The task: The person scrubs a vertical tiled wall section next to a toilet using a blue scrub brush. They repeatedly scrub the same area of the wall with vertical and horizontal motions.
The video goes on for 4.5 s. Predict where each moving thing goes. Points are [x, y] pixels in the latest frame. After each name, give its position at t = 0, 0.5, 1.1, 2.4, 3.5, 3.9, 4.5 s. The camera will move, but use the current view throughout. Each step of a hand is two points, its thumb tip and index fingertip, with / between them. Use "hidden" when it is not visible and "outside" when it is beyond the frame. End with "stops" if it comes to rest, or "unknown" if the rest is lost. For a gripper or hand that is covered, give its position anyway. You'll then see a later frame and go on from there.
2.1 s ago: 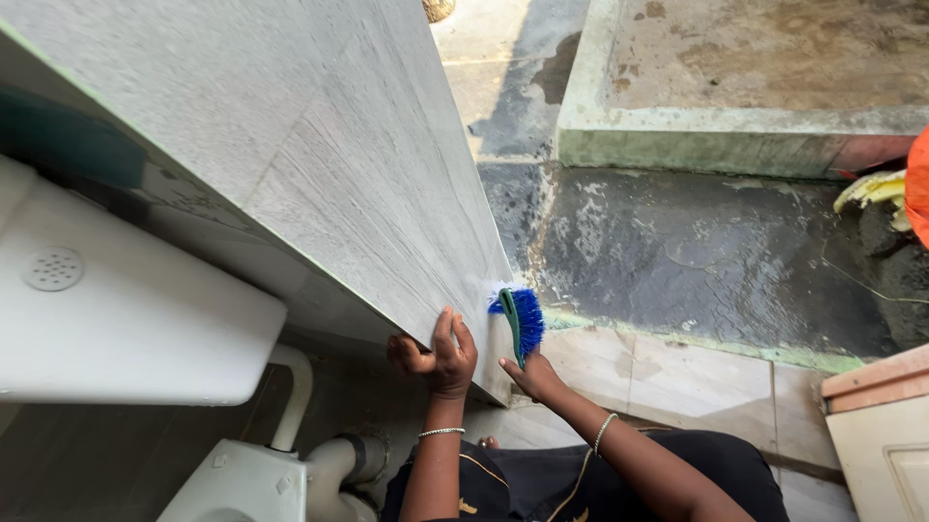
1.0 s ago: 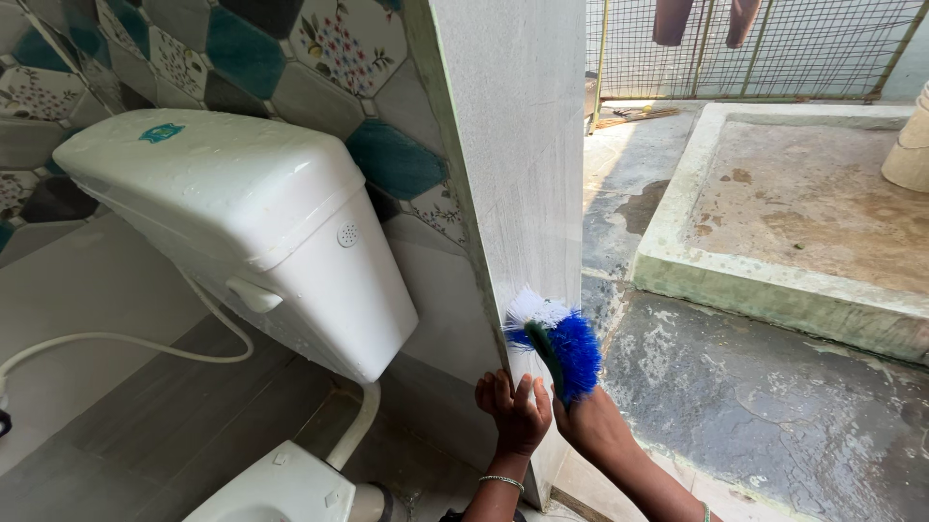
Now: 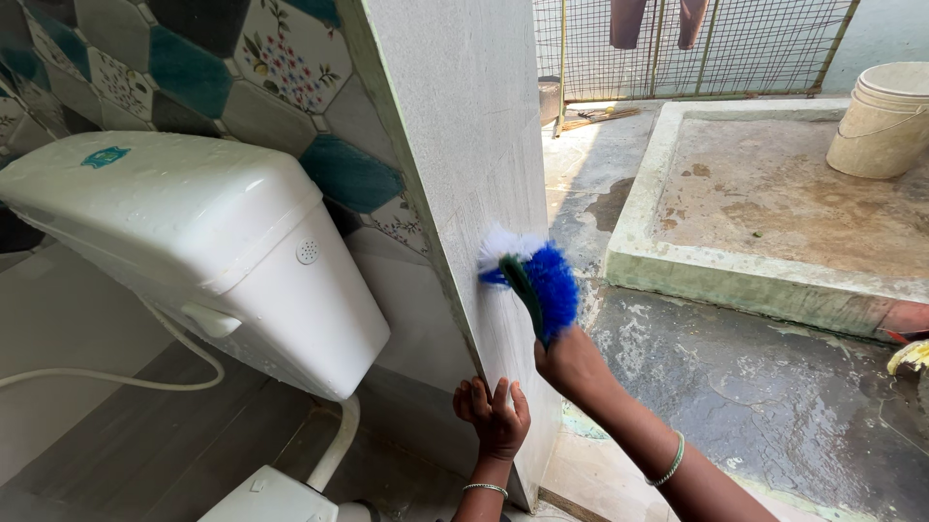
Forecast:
blue scrub brush with green handle: [534, 287] [551, 352] [557, 288] [577, 265] [570, 241] [567, 365] [506, 387]
left hand: [513, 382]/[503, 380] [512, 381]/[502, 378] [511, 383]/[502, 377] [513, 381]/[504, 375] [512, 380]/[503, 374] [519, 388]/[506, 376] [561, 403]/[484, 388]
right hand: [542, 339]/[550, 335] [555, 397]/[560, 388] [551, 332]/[552, 292] [582, 308]/[588, 287] [561, 292]/[566, 260] [565, 417]/[574, 408] [538, 418]/[527, 396]

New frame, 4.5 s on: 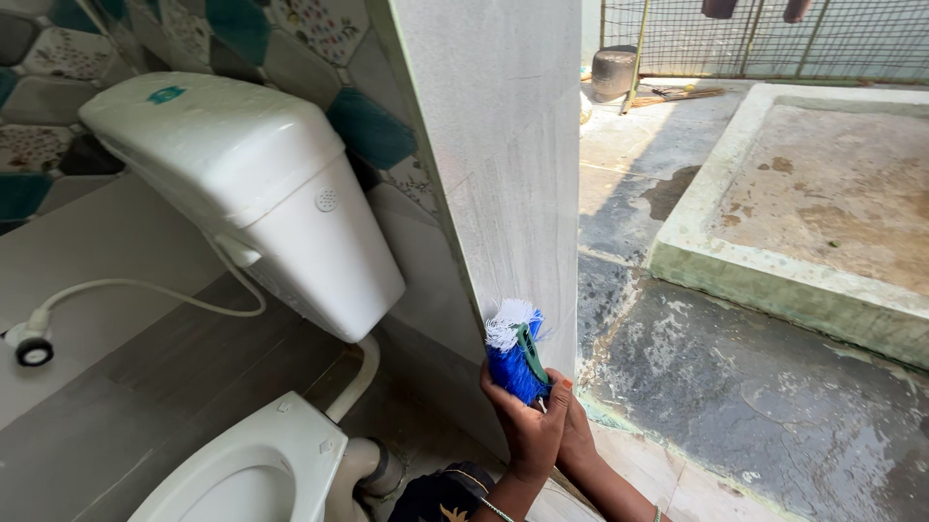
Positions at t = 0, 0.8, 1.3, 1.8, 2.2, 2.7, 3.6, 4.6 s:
blue scrub brush with green handle: [517, 358] [408, 266] [435, 305] [363, 162] [437, 320] [407, 268] [434, 361] [464, 367]
left hand: [562, 380]/[491, 354] [437, 282]/[371, 261] [456, 320]/[406, 298] [395, 183]/[322, 160] [458, 328]/[408, 310] [436, 279]/[376, 265] [459, 368]/[410, 365] [487, 379]/[437, 364]
right hand: [546, 393]/[540, 372] [544, 393]/[540, 372] [543, 398]/[539, 382] [541, 405]/[535, 388] [539, 407]/[537, 392] [538, 407]/[535, 394] [541, 412]/[539, 396] [545, 417]/[544, 398]

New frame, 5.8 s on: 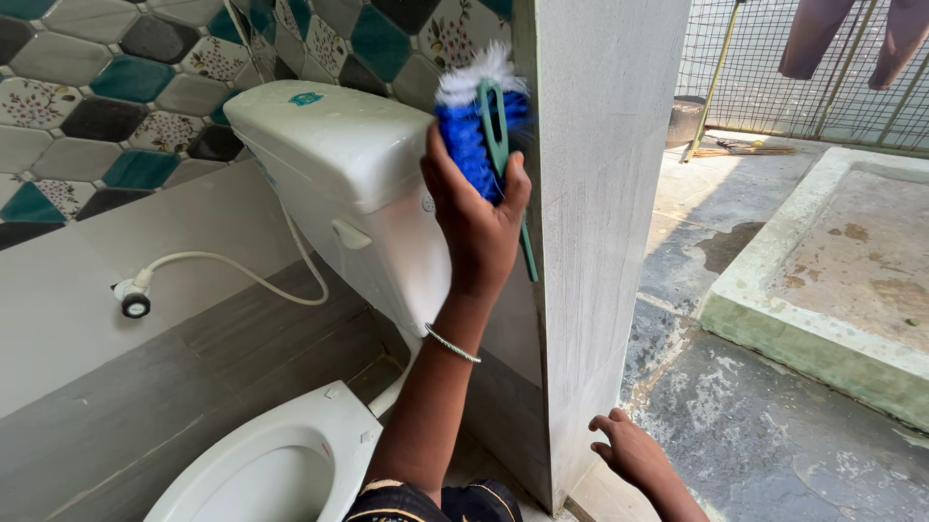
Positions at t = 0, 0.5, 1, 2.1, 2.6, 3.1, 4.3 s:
blue scrub brush with green handle: [482, 128] [423, 21] [478, 197] [500, 190] [505, 285] [496, 312] [480, 359]
left hand: [518, 157]/[437, 118] outside [513, 213]/[440, 181] [527, 221]/[460, 183] [537, 306]/[477, 281] [525, 325]/[469, 304] [513, 370]/[458, 358]

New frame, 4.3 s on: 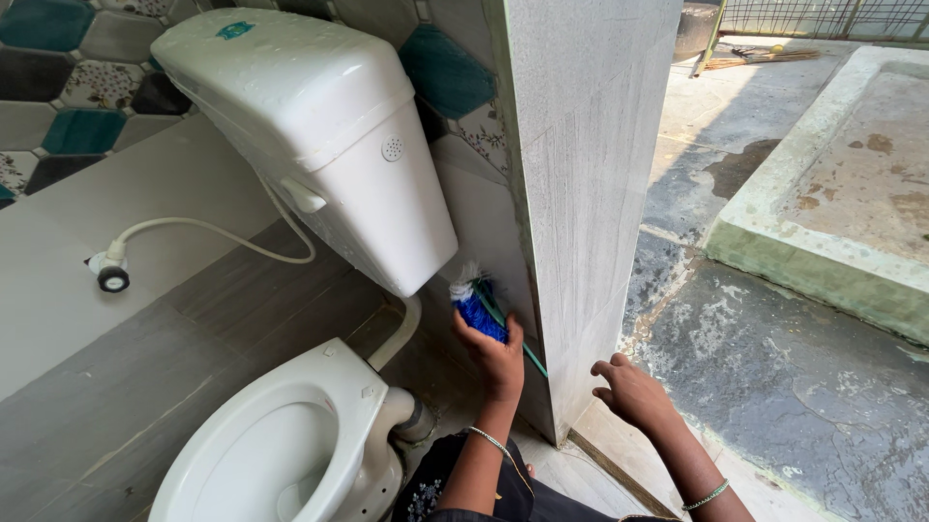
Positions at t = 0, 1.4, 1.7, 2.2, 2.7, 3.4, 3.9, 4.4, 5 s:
blue scrub brush with green handle: [479, 307] [502, 347] [470, 287] [493, 304] [492, 285] [454, 170] [499, 280] [462, 193] [471, 223]
left hand: [513, 318]/[456, 308] [528, 356]/[482, 339] [505, 304]/[445, 284] [522, 321]/[471, 294] [522, 301]/[469, 280] [494, 197]/[422, 165] [526, 300]/[473, 275] [505, 220]/[431, 193] [508, 239]/[436, 214]

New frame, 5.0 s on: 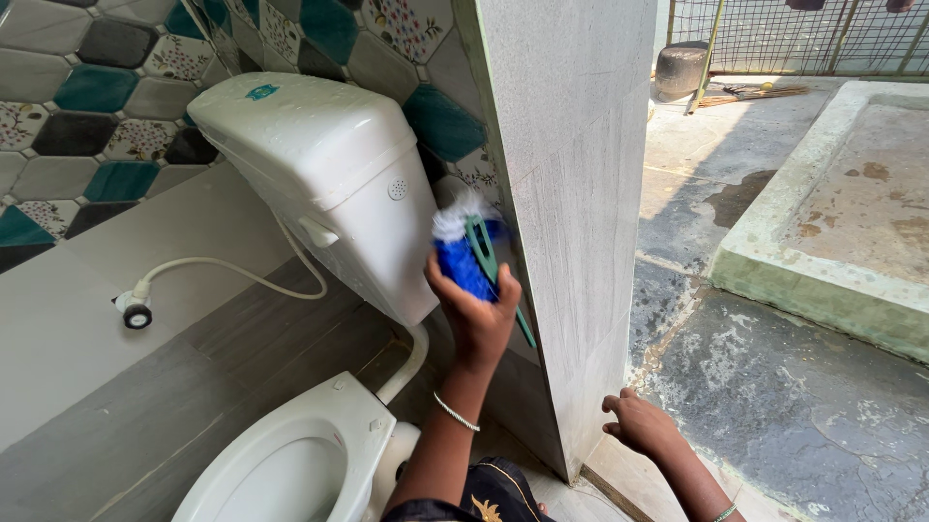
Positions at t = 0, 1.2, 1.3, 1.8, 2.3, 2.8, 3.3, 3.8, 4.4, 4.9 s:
blue scrub brush with green handle: [470, 255] [508, 331] [502, 312] [557, 363] [605, 377] [616, 334] [617, 108] outside outside outside
left hand: [505, 269]/[438, 247] [530, 352]/[482, 326] [526, 335]/[476, 310] [576, 398]/[530, 359] [625, 438]/[575, 380] [548, 347]/[516, 300] [554, 279]/[504, 237] [552, 279]/[503, 240] stops
right hand: [606, 429]/[610, 411] [607, 429]/[610, 411] [606, 428]/[610, 408] [570, 412]/[562, 381] [614, 420]/[599, 399] [634, 383]/[628, 354] [637, 149]/[614, 148] outside outside outside

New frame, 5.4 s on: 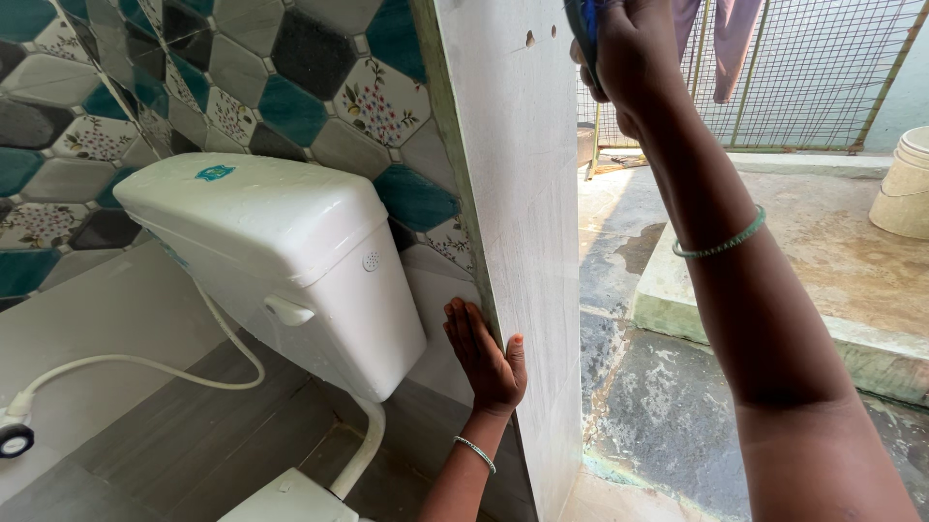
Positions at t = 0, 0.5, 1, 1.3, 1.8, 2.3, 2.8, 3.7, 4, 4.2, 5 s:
blue scrub brush with green handle: [586, 26] [627, 30] [613, 228] [584, 131] [595, 287] [560, 266] [569, 371] [562, 363] [558, 318] [565, 380] [586, 339]
right hand: outside [656, 55]/[640, 71] [639, 240]/[624, 245] [622, 151]/[597, 157] [614, 310]/[598, 319] [590, 295]/[576, 293] [597, 397]/[588, 384] [588, 386]/[578, 371] [582, 344]/[569, 338] [587, 405]/[576, 401] [604, 361]/[591, 370]

